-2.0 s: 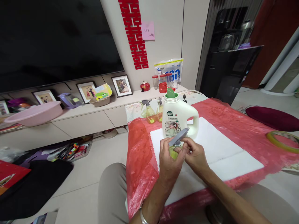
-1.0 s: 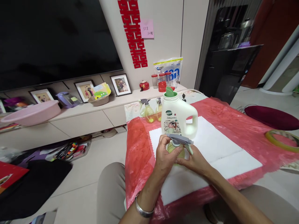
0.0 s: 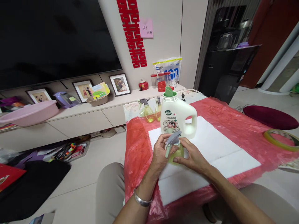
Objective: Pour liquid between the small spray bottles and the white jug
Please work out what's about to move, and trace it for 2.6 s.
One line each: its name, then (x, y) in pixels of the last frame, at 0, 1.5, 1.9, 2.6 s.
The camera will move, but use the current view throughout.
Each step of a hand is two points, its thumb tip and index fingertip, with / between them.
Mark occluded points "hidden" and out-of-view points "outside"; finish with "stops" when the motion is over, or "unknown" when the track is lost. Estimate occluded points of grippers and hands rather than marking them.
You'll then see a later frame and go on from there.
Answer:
yellow spray bottle with grey trigger: (176, 151) (175, 151) (176, 151) (182, 143)
left hand: (180, 147)/(172, 137) (176, 146)/(172, 136) (173, 145)/(172, 136) (184, 160)/(178, 137)
right hand: (173, 159)/(173, 141) (173, 158)/(174, 143) (174, 158)/(174, 143) (188, 148)/(184, 136)

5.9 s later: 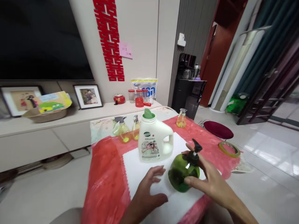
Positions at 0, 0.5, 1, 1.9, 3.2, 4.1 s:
white jug with green spout: (153, 138) (153, 138) (153, 138) (153, 138) (153, 138) (162, 133)
round dark green bottle: (183, 172) (151, 177) (149, 179) (152, 177) (146, 176) (146, 174)
black pump head with tube: (194, 153) (154, 160) (148, 164) (152, 167) (177, 172) (177, 172)
left hand: (169, 198)/(163, 168) (162, 192)/(148, 163) (161, 189)/(145, 165) (162, 190)/(146, 165) (154, 186)/(137, 164) (156, 184)/(137, 164)
right hand: (186, 174)/(186, 149) (152, 183)/(152, 161) (147, 171)/(152, 148) (147, 170)/(153, 142) (172, 147)/(174, 138) (175, 130)/(175, 126)

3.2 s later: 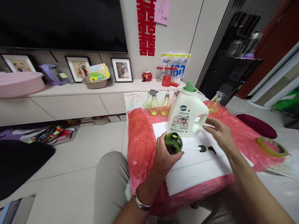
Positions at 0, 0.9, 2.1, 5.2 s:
white jug with green spout: (186, 113) (196, 111) hidden hidden
right hand: (203, 126)/(205, 119) (208, 111)/(209, 107) unknown

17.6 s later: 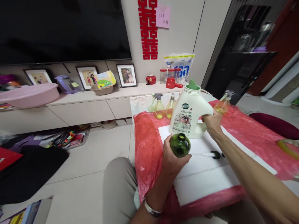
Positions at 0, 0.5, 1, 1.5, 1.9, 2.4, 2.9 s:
round dark green bottle: (180, 145) (181, 146) (181, 146) (185, 149) (188, 151) stops
black pump head with tube: (216, 155) (216, 155) (222, 159) (247, 158) (231, 146) (204, 141) (196, 140)
left hand: (187, 156)/(171, 136) (188, 158)/(171, 136) (189, 158)/(174, 137) (191, 162)/(177, 139) (193, 165)/(179, 140) stops
right hand: (200, 110)/(202, 114) (211, 136)/(210, 127) (222, 161)/(217, 154) (248, 166)/(241, 151) (236, 154)/(224, 138) (197, 145)/(192, 129) (193, 148)/(191, 135)

